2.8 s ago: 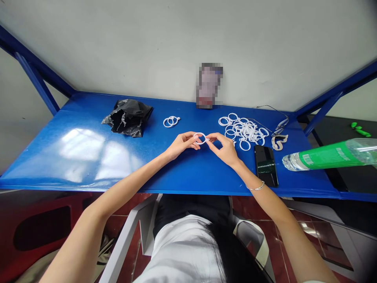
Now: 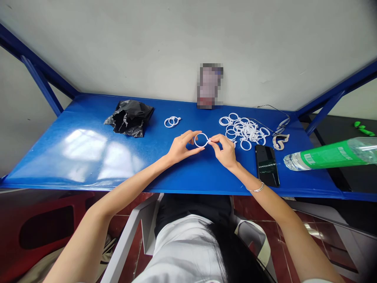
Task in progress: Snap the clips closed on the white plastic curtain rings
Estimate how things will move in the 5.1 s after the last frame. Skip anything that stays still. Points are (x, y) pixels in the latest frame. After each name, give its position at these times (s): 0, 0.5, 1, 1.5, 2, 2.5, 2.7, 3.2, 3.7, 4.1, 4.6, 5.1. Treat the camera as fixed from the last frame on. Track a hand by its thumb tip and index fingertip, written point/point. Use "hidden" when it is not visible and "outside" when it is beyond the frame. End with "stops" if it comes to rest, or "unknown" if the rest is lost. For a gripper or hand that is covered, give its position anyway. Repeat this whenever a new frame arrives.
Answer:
white plastic curtain ring: (201, 140) (201, 141) (201, 141) (200, 141) (184, 122) (171, 120) stops
white plastic curtain ring: (225, 121) (225, 121) (225, 121) (225, 121) (225, 121) (225, 121) (225, 121) (220, 122) (198, 137) (197, 138) (200, 140) (200, 140)
left hand: (204, 149)/(203, 134) (204, 149)/(202, 135) (204, 150)/(201, 137) (204, 148)/(201, 135) (188, 128)/(184, 118) (176, 122)/(171, 118) (177, 123)/(171, 119) (186, 128)/(183, 113) (199, 146)/(201, 129) (200, 148)/(199, 133) (203, 151)/(201, 135) (204, 150)/(202, 134)
right hand: (210, 141)/(210, 144) (210, 141)/(211, 145) (209, 142)/(211, 146) (209, 141)/(210, 145) (214, 136)/(210, 132) (224, 132)/(222, 130) (225, 132)/(221, 130) (220, 134)/(212, 129) (207, 148)/(195, 147) (207, 148)/(200, 148) (209, 142)/(207, 138) (210, 141)/(209, 141)

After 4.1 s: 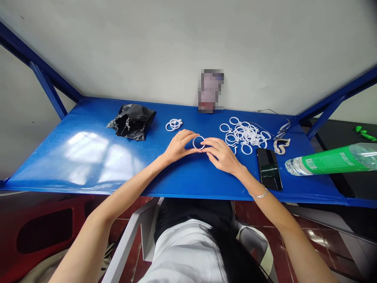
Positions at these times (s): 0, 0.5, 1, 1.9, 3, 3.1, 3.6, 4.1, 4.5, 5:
white plastic curtain ring: (199, 142) (201, 144) (201, 145) (202, 146) (201, 144) (201, 144) (201, 146) (202, 147) (201, 146) (187, 129)
left hand: (201, 152)/(200, 137) (204, 155)/(202, 139) (205, 155)/(203, 138) (205, 154)/(205, 139) (203, 151)/(204, 137) (203, 151)/(204, 137) (204, 152)/(205, 138) (205, 153)/(205, 139) (205, 152)/(204, 139) (191, 135)/(188, 124)
right hand: (208, 152)/(201, 152) (210, 146)/(208, 142) (211, 145)/(210, 145) (212, 145)/(212, 149) (209, 146)/(208, 144) (209, 146)/(208, 145) (210, 147)/(210, 148) (210, 147)/(211, 150) (210, 146)/(211, 149) (214, 142)/(210, 138)

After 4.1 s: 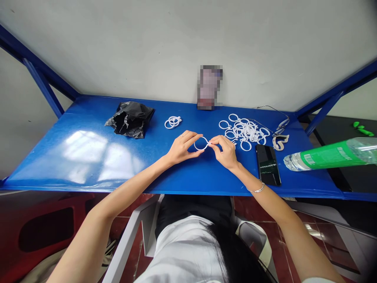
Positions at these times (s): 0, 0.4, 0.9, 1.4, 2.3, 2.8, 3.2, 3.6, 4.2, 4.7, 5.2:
white plastic curtain ring: (201, 143) (200, 142) (186, 126) (174, 121) (171, 118) stops
white plastic curtain ring: (224, 125) (224, 125) (224, 125) (224, 124) (197, 136) (196, 138) (199, 141) stops
left hand: (204, 149)/(204, 136) (204, 149)/(203, 136) (190, 132)/(187, 122) (179, 126)/(174, 117) (199, 144)/(199, 127) (199, 146)/(198, 131) (201, 148)/(202, 135) (202, 149)/(203, 135) stops
right hand: (210, 143)/(211, 147) (210, 143)/(210, 146) (213, 139)/(210, 135) (221, 135)/(220, 132) (206, 148)/(194, 144) (207, 149)/(194, 146) (209, 142)/(206, 137) (207, 143)/(206, 143) (207, 144)/(206, 142) (206, 145)/(206, 146) (208, 144)/(208, 147)

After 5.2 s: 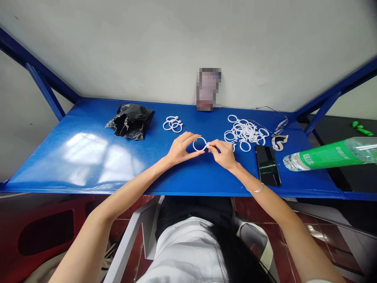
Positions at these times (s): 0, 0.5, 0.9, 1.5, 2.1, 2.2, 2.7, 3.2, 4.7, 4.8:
white plastic curtain ring: (199, 144) (199, 144) (199, 145) (198, 145) (191, 133) (182, 126) (170, 122) hidden (170, 121) (170, 121)
white plastic curtain ring: hidden hidden hidden hidden hidden hidden hidden (237, 130) (201, 141) (201, 142)
left hand: (204, 152)/(201, 137) (204, 152)/(201, 139) (204, 152)/(201, 140) (204, 152)/(200, 140) (196, 139)/(191, 128) (188, 131)/(182, 123) (175, 124)/(169, 119) (190, 133)/(188, 122) (198, 136)/(196, 145) (198, 134)/(195, 145)
right hand: (208, 145)/(207, 148) (208, 146)/(207, 149) (208, 146)/(208, 150) (207, 146)/(207, 148) (213, 139)/(210, 137) (219, 135)/(216, 133) (231, 131)/(233, 132) (232, 131)/(231, 133) (207, 145)/(204, 140) (207, 145)/(204, 140)

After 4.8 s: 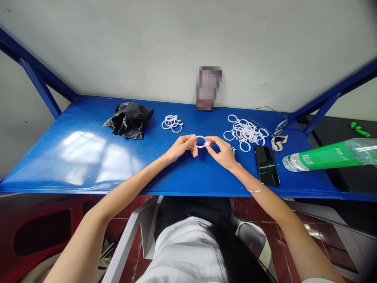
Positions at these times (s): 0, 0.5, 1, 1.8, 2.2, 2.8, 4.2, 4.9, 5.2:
white plastic curtain ring: (200, 141) (199, 141) (200, 140) (199, 146) (199, 148) (199, 147) (181, 128) (175, 125) (173, 124)
white plastic curtain ring: (229, 136) (229, 136) (229, 136) (229, 136) (229, 136) (229, 136) (229, 136) (229, 132) (208, 136)
left hand: (198, 134)/(195, 145) (197, 134)/(195, 143) (203, 150)/(200, 135) (203, 155)/(195, 148) (203, 156)/(193, 150) (204, 156)/(201, 144) (187, 131)/(182, 124) (180, 126)/(175, 116) (197, 140)/(197, 134)
right hand: (207, 145)/(204, 140) (209, 143)/(205, 141) (209, 143)/(206, 142) (206, 146)/(206, 149) (206, 147)/(207, 151) (206, 148)/(207, 151) (225, 133)/(223, 133) (226, 134)/(226, 135) (210, 142)/(209, 144)

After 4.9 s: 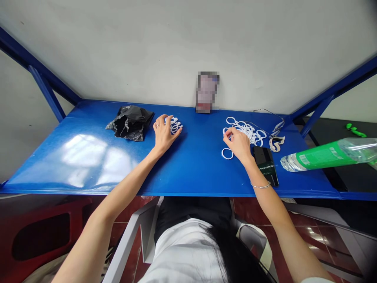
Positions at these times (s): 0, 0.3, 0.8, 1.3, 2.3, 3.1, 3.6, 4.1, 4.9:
white plastic curtain ring: (227, 133) (207, 137) (195, 141) (199, 145) stops
left hand: (180, 128)/(175, 118) (197, 141)/(197, 136) (200, 141)/(199, 146) (198, 139)/(199, 145) (203, 152)/(201, 138) (202, 152)/(201, 141) (202, 153)/(201, 140) (202, 152)/(203, 136) (203, 153)/(201, 140)
right hand: (225, 135)/(225, 136) (210, 143)/(209, 145) (206, 147)/(202, 147) (206, 146)/(202, 141) (208, 144)/(205, 144) (206, 145)/(204, 146) (207, 146)/(206, 148) stops

